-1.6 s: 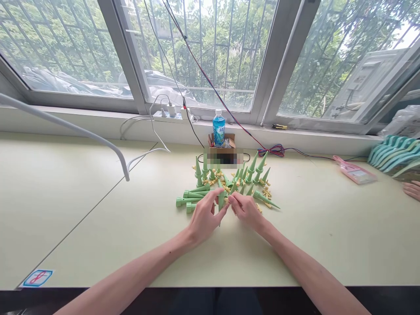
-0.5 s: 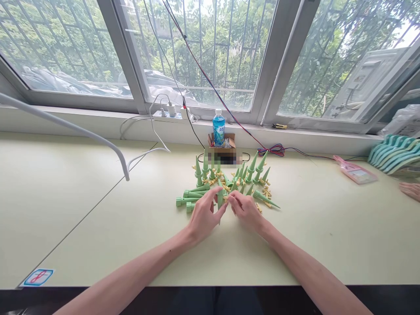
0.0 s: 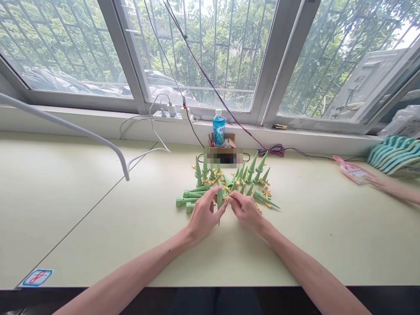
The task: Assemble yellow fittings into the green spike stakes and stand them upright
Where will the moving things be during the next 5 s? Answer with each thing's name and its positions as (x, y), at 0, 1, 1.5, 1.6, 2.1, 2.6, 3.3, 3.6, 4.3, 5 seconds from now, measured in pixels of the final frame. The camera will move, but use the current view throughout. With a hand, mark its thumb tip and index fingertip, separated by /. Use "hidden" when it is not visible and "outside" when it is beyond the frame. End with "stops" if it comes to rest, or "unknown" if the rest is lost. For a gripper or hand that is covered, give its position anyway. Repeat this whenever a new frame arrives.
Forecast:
green spike stake: (220, 200) (221, 201) (221, 200) (221, 199) (217, 201) (212, 197) (222, 205) (258, 191) (250, 187) (248, 189)
left hand: (225, 204)/(223, 190) (225, 205)/(224, 192) (226, 204)/(224, 190) (225, 202)/(224, 188) (222, 202)/(225, 195) (217, 199)/(215, 204) (225, 207)/(228, 206) (225, 206)/(228, 203) (225, 206)/(227, 210) (226, 207)/(227, 212)
right hand: (230, 199)/(230, 205) (230, 199)/(233, 207) (231, 197)/(234, 207) (231, 196)/(234, 207) (230, 195)/(232, 208) (226, 201)/(227, 203) (228, 201)/(227, 204) (281, 189)/(271, 191) (260, 173)/(258, 180) (254, 176)/(253, 179)

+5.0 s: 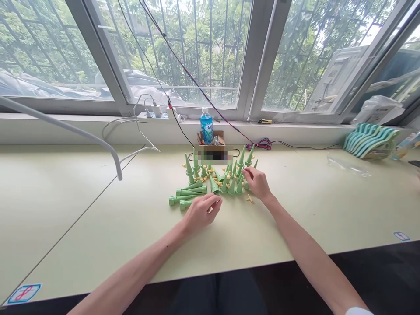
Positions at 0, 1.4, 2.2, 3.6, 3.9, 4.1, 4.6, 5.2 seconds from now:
green spike stake: (219, 177) (220, 175) (217, 170) (215, 206) (217, 207) (217, 208) (217, 207) (215, 204)
left hand: (219, 202)/(221, 206) (218, 178)/(221, 177) (215, 168)/(219, 168) (217, 210)/(222, 207) (215, 209)/(221, 209) (216, 210)/(222, 210) (216, 208)/(219, 210) (205, 200)/(208, 200)
right hand: (244, 170)/(243, 173) (206, 214)/(213, 219) (207, 213)/(213, 218) unknown

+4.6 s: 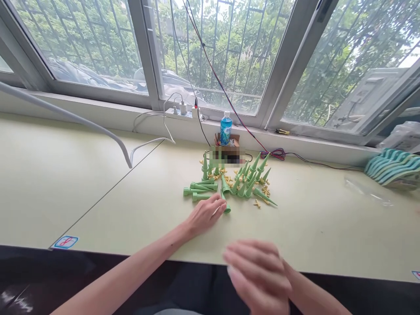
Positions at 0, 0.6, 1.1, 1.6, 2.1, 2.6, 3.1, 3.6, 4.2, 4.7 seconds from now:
left hand: (223, 206)/(225, 209) (214, 196)/(216, 197) (222, 184)/(221, 190) (225, 194)/(222, 205) (228, 195)/(224, 204) (226, 192)/(223, 204) (224, 188)/(228, 199) (223, 188)/(223, 201) (225, 191)/(223, 192) (226, 196)/(223, 201)
right hand: (229, 282)/(220, 262) (221, 207)/(221, 203) (220, 209)/(219, 198) (225, 205)/(223, 202) (228, 200)/(223, 201) (225, 201)/(222, 201) (221, 210)/(223, 204) (220, 211)/(222, 201) (224, 201)/(227, 194) (227, 201)/(225, 199)

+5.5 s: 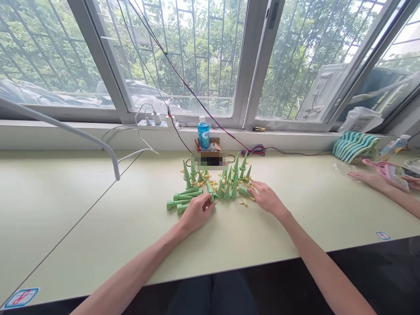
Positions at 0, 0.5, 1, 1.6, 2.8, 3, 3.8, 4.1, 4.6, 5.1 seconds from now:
green spike stake: (248, 193) (247, 192) (246, 190) (246, 191) (246, 202) (242, 206) (216, 208) (216, 209) (218, 213) (218, 213)
yellow fitting: (243, 203) (243, 203) (243, 203) (243, 203) (243, 211) (242, 214) hidden hidden (229, 224) (229, 224)
left hand: (214, 203)/(208, 208) (216, 203)/(209, 209) (217, 205)/(211, 211) (217, 205)/(210, 211) (217, 205)/(209, 209) (217, 204)/(209, 209) (211, 199)/(206, 206) (211, 197)/(205, 205) (217, 201)/(214, 204) (235, 196)/(216, 178)
right hand: (249, 189)/(247, 188) (244, 191)/(245, 187) (246, 191)/(247, 186) (246, 190)/(246, 190) (244, 204)/(240, 196) (239, 213)/(240, 198) (216, 213)/(210, 205) (217, 214)/(211, 206) (264, 166)/(260, 170) (255, 161)/(241, 168)

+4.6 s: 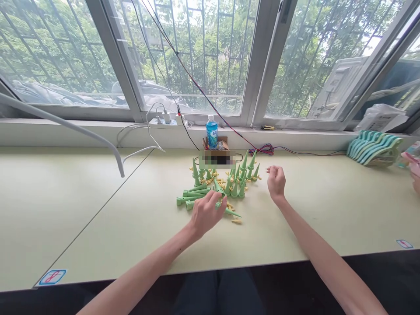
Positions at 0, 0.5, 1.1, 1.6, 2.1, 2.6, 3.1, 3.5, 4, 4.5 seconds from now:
left hand: (224, 199)/(221, 201) (242, 195)/(224, 176) (245, 189)/(230, 175) (246, 189)/(232, 174) (248, 188)/(234, 172) (250, 192)/(233, 171) (221, 204)/(220, 209) (204, 176)/(201, 188) (209, 186)/(204, 198) (210, 188)/(204, 199)
right hand: (273, 166)/(268, 169) (263, 160)/(249, 167) (258, 163)/(243, 167) (257, 163)/(242, 168) (256, 163)/(243, 169) (259, 163)/(248, 168) (276, 181)/(269, 183) (229, 192)/(227, 197) (224, 196)/(226, 193) (220, 193)/(225, 191)

